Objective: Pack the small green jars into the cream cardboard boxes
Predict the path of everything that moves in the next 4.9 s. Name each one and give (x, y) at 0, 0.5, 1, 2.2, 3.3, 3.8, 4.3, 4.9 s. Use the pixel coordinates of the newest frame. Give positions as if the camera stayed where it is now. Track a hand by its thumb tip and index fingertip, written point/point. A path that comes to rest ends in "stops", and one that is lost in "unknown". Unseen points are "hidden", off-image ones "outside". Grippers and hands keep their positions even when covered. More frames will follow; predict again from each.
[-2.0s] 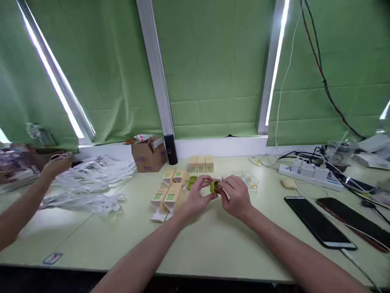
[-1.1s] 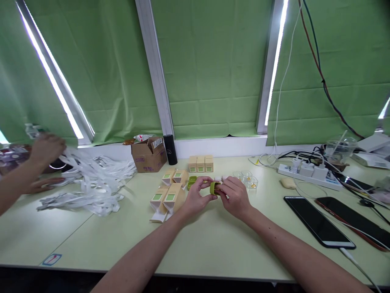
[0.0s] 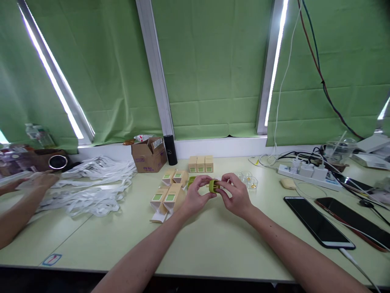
left hand: (216, 194)/(211, 181) (216, 196)/(211, 181) (214, 191)/(210, 178) (210, 185)/(209, 192) (207, 184)/(206, 191) (200, 178)/(202, 185) (213, 190)/(214, 178) (212, 189)/(213, 178)
right hand: (220, 188)/(216, 185) (220, 188)/(215, 188) (222, 188)/(217, 181) (218, 191)/(216, 181) (218, 190)/(217, 180) (221, 188)/(217, 176) (220, 191)/(214, 185) (219, 190)/(210, 186)

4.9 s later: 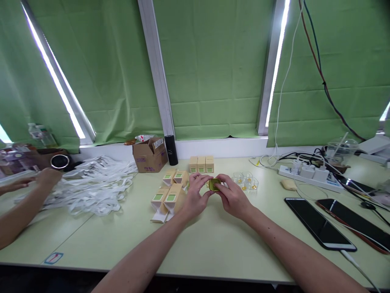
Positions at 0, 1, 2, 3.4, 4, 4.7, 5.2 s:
green jar lid: (214, 185) (214, 184) (215, 185) (208, 180) (206, 176) (210, 180) (210, 182)
small white inner cup: hidden hidden hidden (227, 181) (224, 175) (220, 180) (218, 182)
left hand: (213, 189)/(214, 179) (212, 189)/(214, 177) (210, 189)/(211, 174) (209, 187)/(204, 175) (204, 178)/(203, 172) (207, 178)/(207, 174) (211, 182)/(209, 178)
right hand: (220, 190)/(211, 186) (220, 190)/(214, 181) (219, 190)/(215, 179) (231, 185)/(228, 184) (228, 175)/(224, 175) (221, 182)/(222, 174) (218, 181)/(217, 177)

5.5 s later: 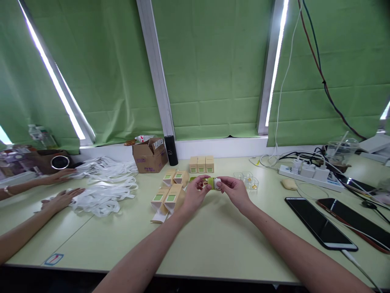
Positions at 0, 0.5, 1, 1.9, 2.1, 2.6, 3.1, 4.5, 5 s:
left hand: (213, 183)/(210, 179) (213, 184)/(210, 179) (215, 189)/(209, 184) (213, 184)/(212, 176) (215, 186)/(217, 179) (216, 187)/(217, 179) (216, 187)/(216, 179) (219, 188)/(218, 180) (216, 187)/(215, 177)
right hand: (217, 182)/(216, 180) (216, 182)/(214, 181) (217, 182)/(213, 178) (215, 186)/(216, 182) (216, 190)/(212, 179) stops

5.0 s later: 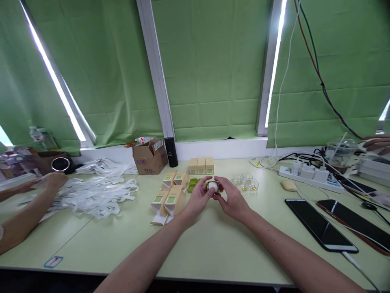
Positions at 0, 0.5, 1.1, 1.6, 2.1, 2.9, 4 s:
green jar lid: (211, 185) (213, 189) (214, 190) (207, 182) (202, 183) stops
small white inner cup: (213, 186) (214, 184) (213, 185) (208, 181) (203, 178) (200, 176) (203, 179)
clear jar body: hidden hidden hidden (237, 180) (237, 181) (210, 200) (214, 187)
left hand: (215, 188)/(215, 178) (208, 182)/(213, 178) (207, 192)/(217, 184) (212, 187)/(208, 179) (199, 176)/(202, 180) (196, 175)/(200, 179) (199, 176)/(203, 180)
right hand: (217, 192)/(213, 178) (217, 190)/(216, 180) (218, 184)/(216, 182) (222, 185)/(218, 186) (247, 190)/(243, 189) (219, 206)/(212, 188) (212, 193)/(217, 180)

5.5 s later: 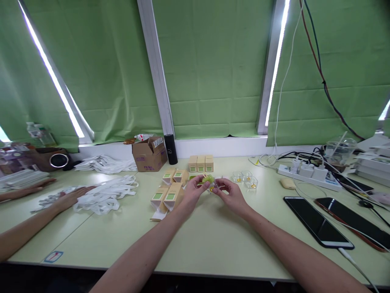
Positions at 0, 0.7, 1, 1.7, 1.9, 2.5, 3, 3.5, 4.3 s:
green jar lid: (208, 180) (211, 181) (212, 180) (213, 180) (213, 180) (214, 181) (222, 174) (212, 183) (210, 189)
clear jar body: (214, 186) (214, 185) (213, 183) (213, 180) (213, 180) (214, 182) (221, 177) (212, 182) (210, 191)
left hand: (211, 182)/(210, 180) (209, 181)/(209, 176) (202, 177)/(205, 173) (213, 184)/(209, 176) (213, 184)/(209, 177) (213, 185)/(210, 179) (207, 179)/(208, 179) (215, 185)/(210, 177) (213, 198)/(213, 186)
right hand: (213, 188)/(214, 184) (213, 188)/(213, 183) (215, 186)/(214, 182) (216, 185)/(216, 174) (216, 185)/(215, 175) (213, 189)/(214, 174) (228, 174)/(222, 178) (214, 190)/(217, 175) (225, 183)/(225, 175)

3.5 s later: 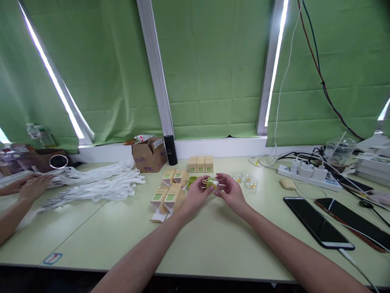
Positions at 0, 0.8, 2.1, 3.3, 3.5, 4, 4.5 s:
green jar lid: (211, 184) (209, 190) stops
clear jar body: (212, 183) (209, 192) (210, 199) stops
cream cardboard box: (172, 197) (172, 197) (176, 193) (197, 170) (213, 168) (221, 175) (217, 175)
left hand: (215, 186)/(210, 178) (212, 199)/(213, 187) (182, 205)/(176, 196) (201, 175)/(196, 167) (212, 176)/(211, 165) (211, 180)/(208, 166) (213, 185)/(206, 171)
right hand: (214, 191)/(217, 176) (225, 184)/(224, 175) (225, 183)/(224, 176) (218, 181)/(217, 175) (216, 180)/(215, 173) (226, 177)/(225, 172) (223, 179)/(218, 172)

